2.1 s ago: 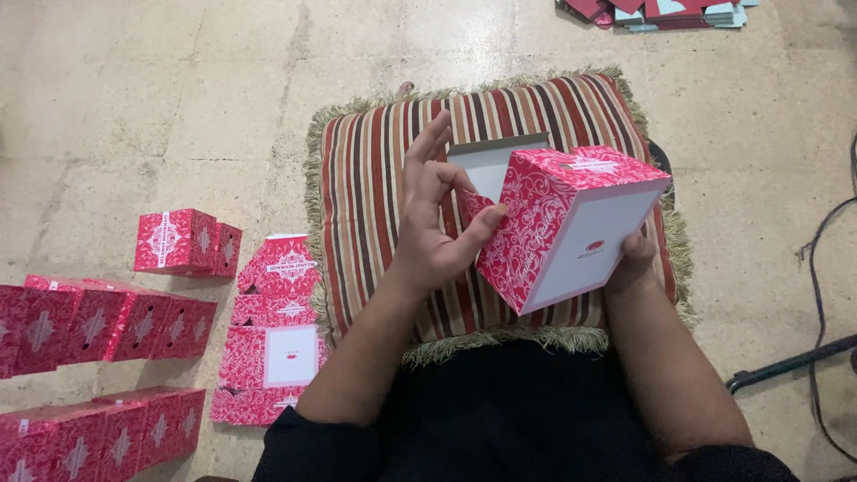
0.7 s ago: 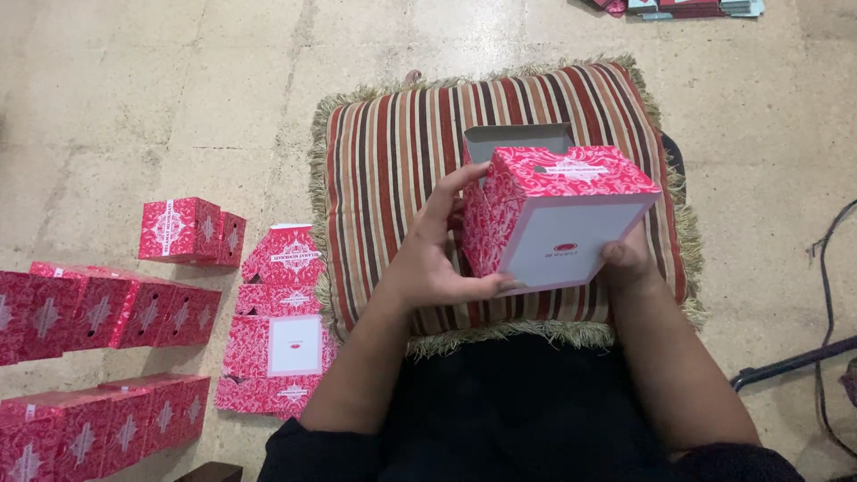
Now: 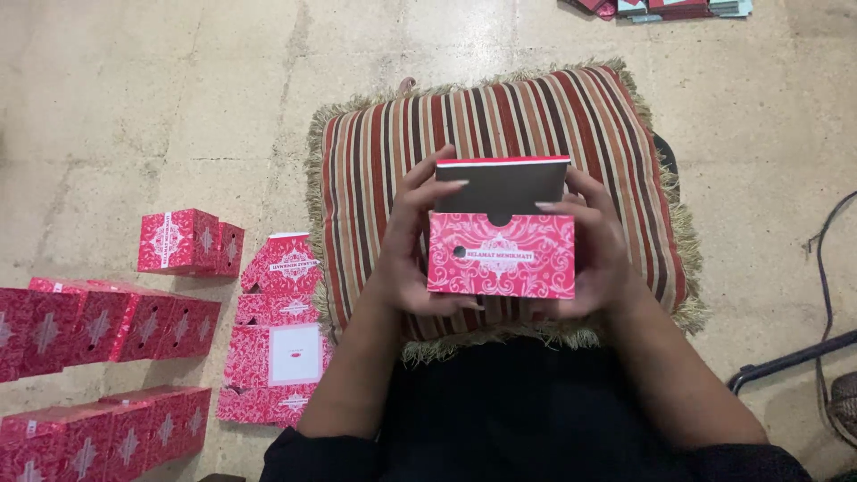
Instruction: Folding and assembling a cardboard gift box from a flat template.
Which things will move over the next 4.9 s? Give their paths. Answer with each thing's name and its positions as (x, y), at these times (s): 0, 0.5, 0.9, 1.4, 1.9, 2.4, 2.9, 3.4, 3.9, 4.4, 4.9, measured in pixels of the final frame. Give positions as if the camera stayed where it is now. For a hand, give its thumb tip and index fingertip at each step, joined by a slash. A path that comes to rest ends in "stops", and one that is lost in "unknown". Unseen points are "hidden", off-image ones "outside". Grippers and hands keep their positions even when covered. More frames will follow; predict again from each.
pink patterned gift box: (501, 241) (494, 262) (501, 263) (503, 272) (507, 281) (510, 285) (501, 288) (510, 223) (497, 225) (496, 231) (490, 221)
left hand: (478, 311)/(456, 187) (471, 325)/(451, 214) (480, 329)/(443, 209) (485, 335)/(456, 223) (490, 339)/(460, 245) (486, 334)/(448, 245) (491, 334)/(458, 230) (500, 332)/(442, 180) (508, 316)/(418, 178) (486, 327)/(426, 187) (486, 315)/(410, 194)
right hand: (523, 310)/(549, 211) (530, 319)/(576, 228) (533, 342)/(583, 192) (527, 342)/(560, 219) (528, 340)/(561, 239) (532, 344)/(593, 246) (523, 339)/(585, 225) (502, 296)/(555, 221) (484, 303)/(518, 244) (524, 308)/(520, 281) (519, 342)/(520, 300)

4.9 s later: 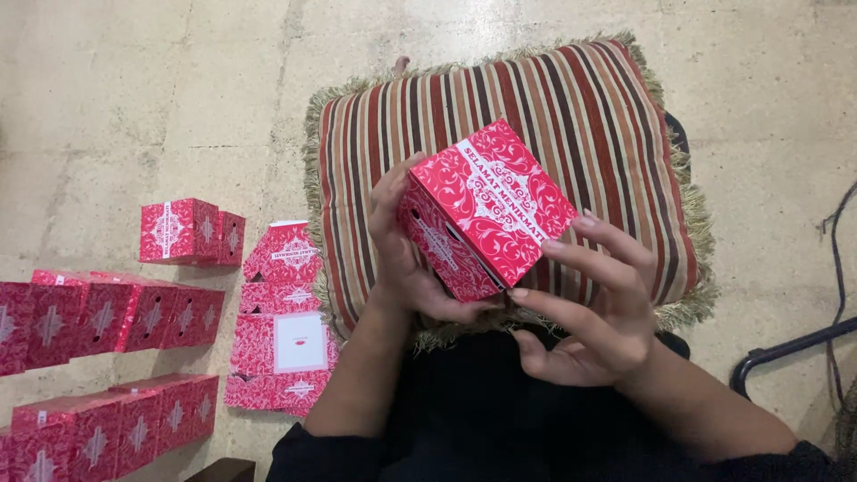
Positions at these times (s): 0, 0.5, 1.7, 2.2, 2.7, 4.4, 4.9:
pink patterned gift box: (487, 212) (484, 208) (474, 195) (144, 278) outside hidden outside
left hand: (485, 308)/(402, 184) (493, 300)/(400, 188) (486, 279)/(418, 189) unknown
right hand: (519, 338)/(520, 293) (501, 332)/(517, 288) (511, 323)/(530, 247) (521, 248)/(547, 206) (518, 253)/(538, 217) stops

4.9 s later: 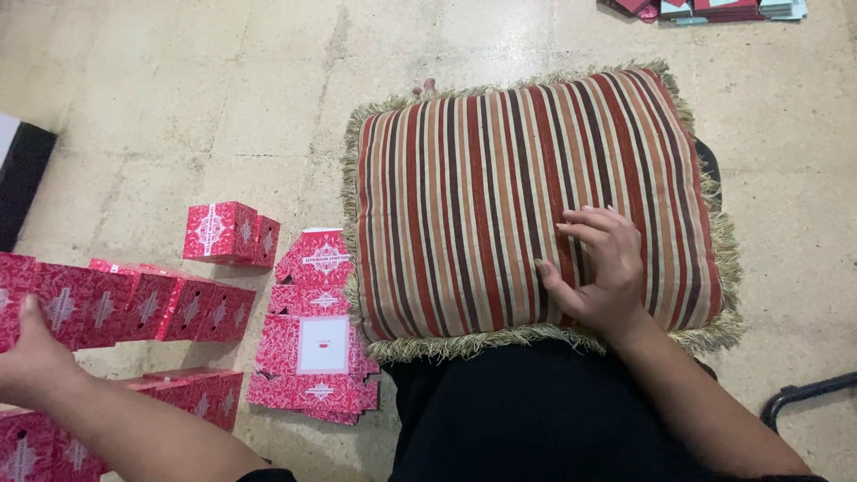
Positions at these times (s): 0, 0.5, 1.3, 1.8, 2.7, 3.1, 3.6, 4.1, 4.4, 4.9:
flat pink box template: (315, 323) (315, 323) (315, 323) (315, 323) (315, 323) (315, 323) (303, 327) (304, 303) (244, 264) hidden
left hand: (28, 299)/outside (22, 295)/(22, 330) (23, 304)/(14, 328) unknown

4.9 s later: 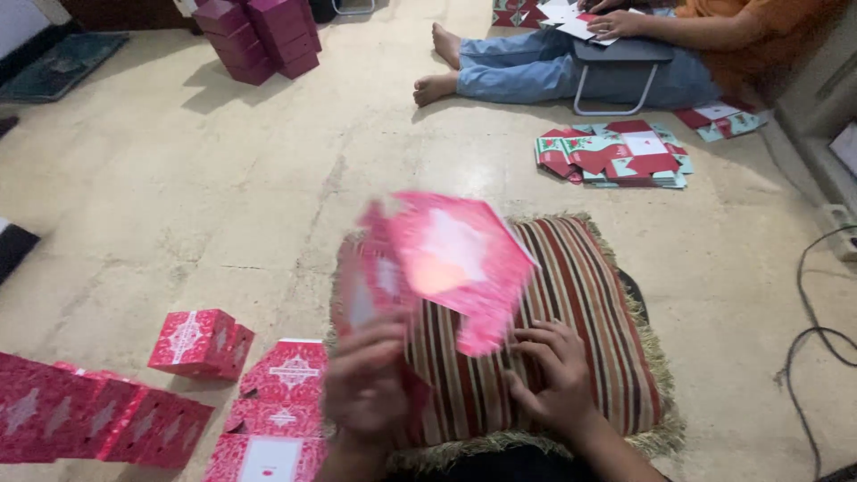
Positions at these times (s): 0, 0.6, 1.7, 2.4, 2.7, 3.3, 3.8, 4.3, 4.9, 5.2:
flat pink box template: (422, 281) (481, 321) (502, 325) (497, 314) (504, 263) (521, 327) (546, 334) (549, 315) (547, 321) (545, 324)
left hand: (383, 377)/(387, 354) (535, 398)/(537, 345) (448, 346)/(386, 303) (430, 329)/(426, 315) (423, 343)/(424, 325) (462, 379)/(483, 375) (439, 336)/(475, 327) (467, 299)/(451, 277) (443, 270)/(449, 288) (454, 278)/(452, 291)
right hand: (509, 373)/(518, 348) (621, 339)/(605, 301) (599, 332)/(597, 306) (610, 336)/(598, 309) (617, 333)/(587, 300) (666, 326)/(646, 308) (504, 386)/(503, 326) (509, 369)/(496, 327) (500, 428)/(488, 352) (503, 420)/(492, 353)

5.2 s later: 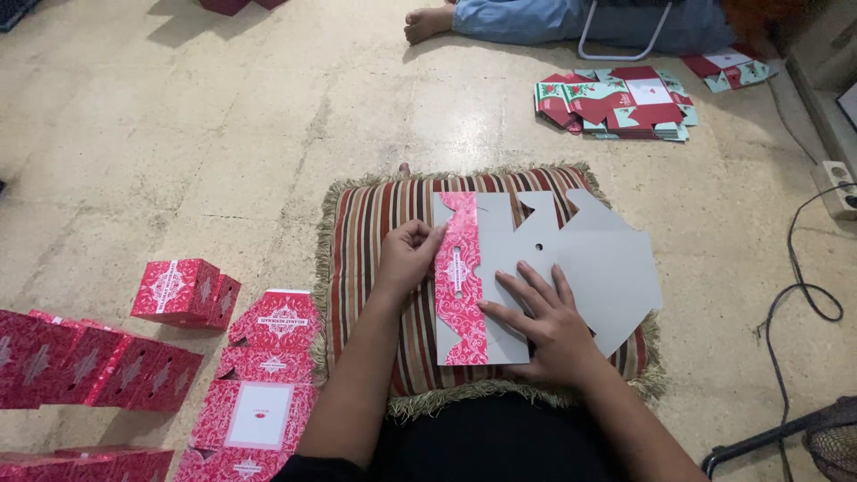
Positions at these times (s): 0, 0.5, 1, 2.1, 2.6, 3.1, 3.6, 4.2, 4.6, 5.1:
left hand: (444, 228)/(442, 242) (444, 233)/(441, 256) (448, 238)/(441, 263) (458, 259)/(445, 282) (456, 281)/(443, 301) (452, 284)/(442, 305) (457, 293)/(441, 306) (502, 271)/(436, 238) (434, 265)/(429, 242) (411, 265)/(422, 258)
right hand: (489, 369)/(480, 304) (487, 368)/(482, 307) (487, 357)/(483, 305) (490, 363)/(491, 297) (499, 371)/(490, 296) (490, 353)/(488, 294) (492, 345)/(489, 294) (494, 364)/(488, 296) (492, 368)/(494, 294) (512, 305)/(513, 271)

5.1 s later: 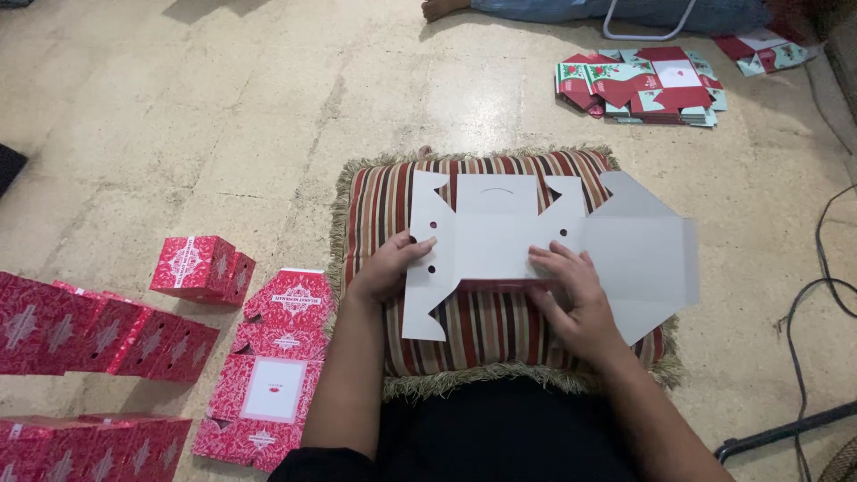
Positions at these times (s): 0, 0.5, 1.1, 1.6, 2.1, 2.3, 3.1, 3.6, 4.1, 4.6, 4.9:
left hand: (427, 247)/(438, 241) (431, 249)/(443, 236) (431, 388)/(408, 273) (426, 291)/(414, 271) (443, 281)/(443, 260) (449, 290)/(446, 261) (447, 289)/(416, 256) (434, 285)/(386, 255) (418, 284)/(389, 256) (426, 267)/(393, 233) (446, 272)/(422, 183)
right hand: (530, 291)/(531, 256) (530, 286)/(545, 267) (535, 323)/(549, 274) (511, 332)/(531, 292) (519, 308)/(551, 268) (520, 307)/(548, 268) (519, 306)/(540, 275) (516, 309)/(539, 278) (518, 307)/(537, 280) (517, 308)/(533, 283) (519, 310)/(533, 287)

